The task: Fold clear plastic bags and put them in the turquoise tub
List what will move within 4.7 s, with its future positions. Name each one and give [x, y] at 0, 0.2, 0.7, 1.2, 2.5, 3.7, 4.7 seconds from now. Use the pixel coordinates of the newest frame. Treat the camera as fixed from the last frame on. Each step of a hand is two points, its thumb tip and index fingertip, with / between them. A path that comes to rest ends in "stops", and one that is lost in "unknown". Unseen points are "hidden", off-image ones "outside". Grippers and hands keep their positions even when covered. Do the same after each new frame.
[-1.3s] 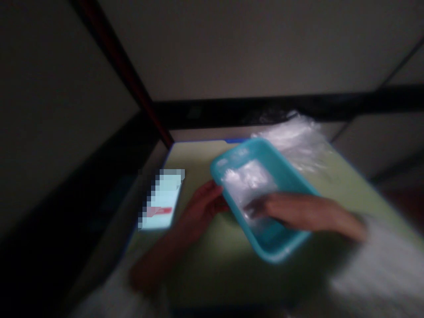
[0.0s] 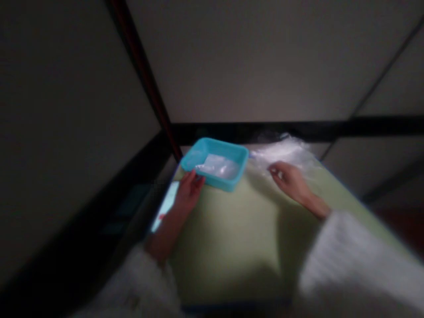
clear plastic bag: [266, 168] [268, 175] [266, 182] [263, 186] [254, 197] hidden [263, 225]
left hand: [196, 171]/[195, 170] [194, 170]/[195, 169] [193, 168]/[193, 168] [191, 172]/[193, 171] [246, 229]/[253, 212] unknown
right hand: [275, 175]/[268, 174] [278, 184]/[271, 183] [277, 189]/[270, 189] [264, 197]/[264, 192] [271, 197]/[267, 187] [274, 185]/[273, 182] [269, 199]/[270, 199]

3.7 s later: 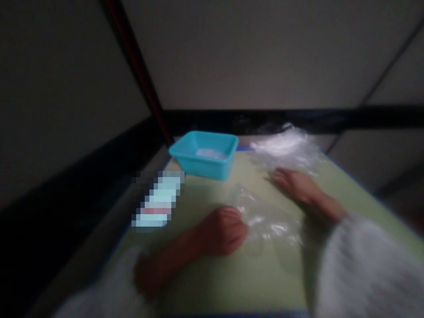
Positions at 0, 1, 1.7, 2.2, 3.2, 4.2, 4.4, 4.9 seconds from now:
clear plastic bag: hidden [264, 222] [267, 226] [257, 214] [251, 209] [258, 201] [256, 203] [256, 211]
right hand: [275, 178]/[274, 176] [270, 193]/[271, 193] [262, 207]/[266, 210] [268, 195]/[272, 204] [278, 196]/[272, 185] [287, 173]/[293, 168] [289, 175]/[294, 169] [253, 212]/[246, 193]

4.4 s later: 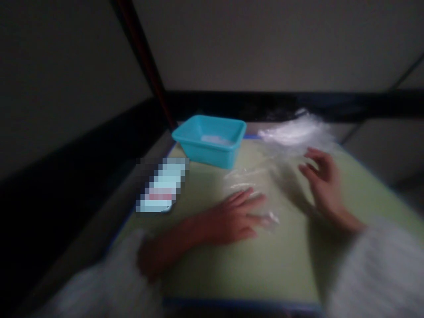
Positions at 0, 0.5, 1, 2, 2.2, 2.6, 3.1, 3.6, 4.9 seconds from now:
clear plastic bag: [262, 193] [261, 201] [265, 206] [261, 223] [260, 222] [259, 221] [260, 221] [264, 221] [258, 212]
left hand: [255, 236]/[268, 223] [253, 219]/[257, 195] [253, 221]/[256, 195] [253, 210]/[251, 187] [247, 208]/[244, 185] [247, 209]/[242, 185] [263, 234]/[260, 200] [267, 268]/[264, 203] [248, 212]/[259, 198]
right hand: [299, 166]/[306, 159] [258, 202]/[251, 183] [271, 186]/[273, 168] [261, 190]/[260, 170] [265, 186]/[263, 169] [272, 180]/[271, 165] [263, 199]/[261, 178] [265, 199]/[263, 176] [279, 281]/[270, 273]

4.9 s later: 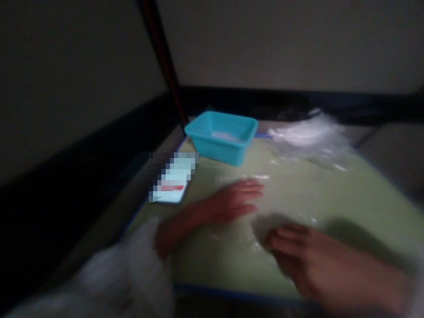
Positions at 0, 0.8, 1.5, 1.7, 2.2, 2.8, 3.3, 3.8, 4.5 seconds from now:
clear plastic bag: [265, 210] [281, 228] [271, 211] [262, 199] [267, 203] [268, 203] [267, 204] [267, 205] [270, 216]
left hand: [256, 210]/[267, 196] [258, 195]/[277, 244] [244, 187]/[235, 167] [229, 176]/[224, 155] [253, 201]/[259, 192] [252, 206]/[259, 195] [253, 207]/[259, 194] [253, 207]/[259, 195] [260, 206]/[265, 195]
right hand: [284, 278]/[274, 270] [328, 246]/[329, 249] [297, 165]/[290, 171] [302, 164]/[300, 165] [293, 222]/[294, 218] [316, 230]/[289, 215] [287, 247]/[289, 249] [289, 240]/[282, 244] [301, 269]/[299, 271]

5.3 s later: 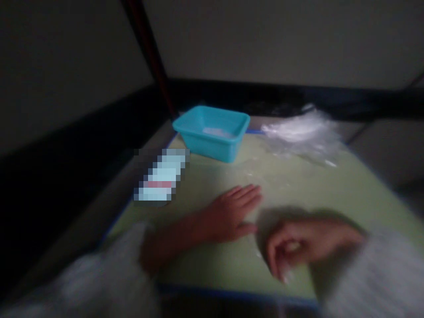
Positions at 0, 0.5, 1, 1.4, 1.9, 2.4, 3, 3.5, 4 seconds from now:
left hand: [256, 231]/[264, 200] [237, 203]/[240, 176] [250, 199]/[250, 173] [247, 197]/[246, 173] [233, 191]/[233, 170] [256, 203]/[255, 178] [235, 198]/[237, 177] [259, 206]/[259, 184] [257, 218]/[257, 188]
right hand: [281, 280]/[284, 285] [288, 292]/[289, 294] [260, 183]/[250, 167] [258, 184]/[251, 168] [268, 180]/[261, 164] [271, 188]/[264, 169] [272, 186]/[266, 167] [276, 250]/[263, 191] [280, 262]/[266, 197]

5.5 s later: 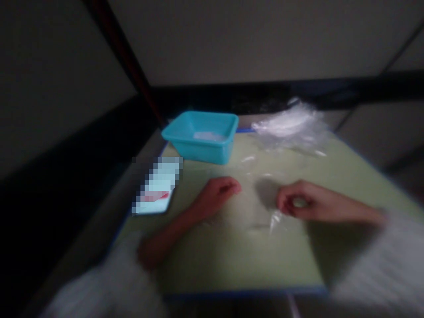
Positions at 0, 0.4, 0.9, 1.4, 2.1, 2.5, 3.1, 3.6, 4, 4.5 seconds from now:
left hand: [238, 188]/[240, 193] [243, 196]/[248, 192] [263, 255]/[273, 215] unknown
right hand: [285, 214]/[286, 218] [275, 194]/[277, 190] [274, 193]/[276, 195] [274, 195]/[275, 198] [273, 193]/[275, 197] [260, 203]/[259, 177] [267, 198]/[259, 176] [267, 197]/[260, 179] [270, 191]/[265, 175] [273, 184]/[267, 168]

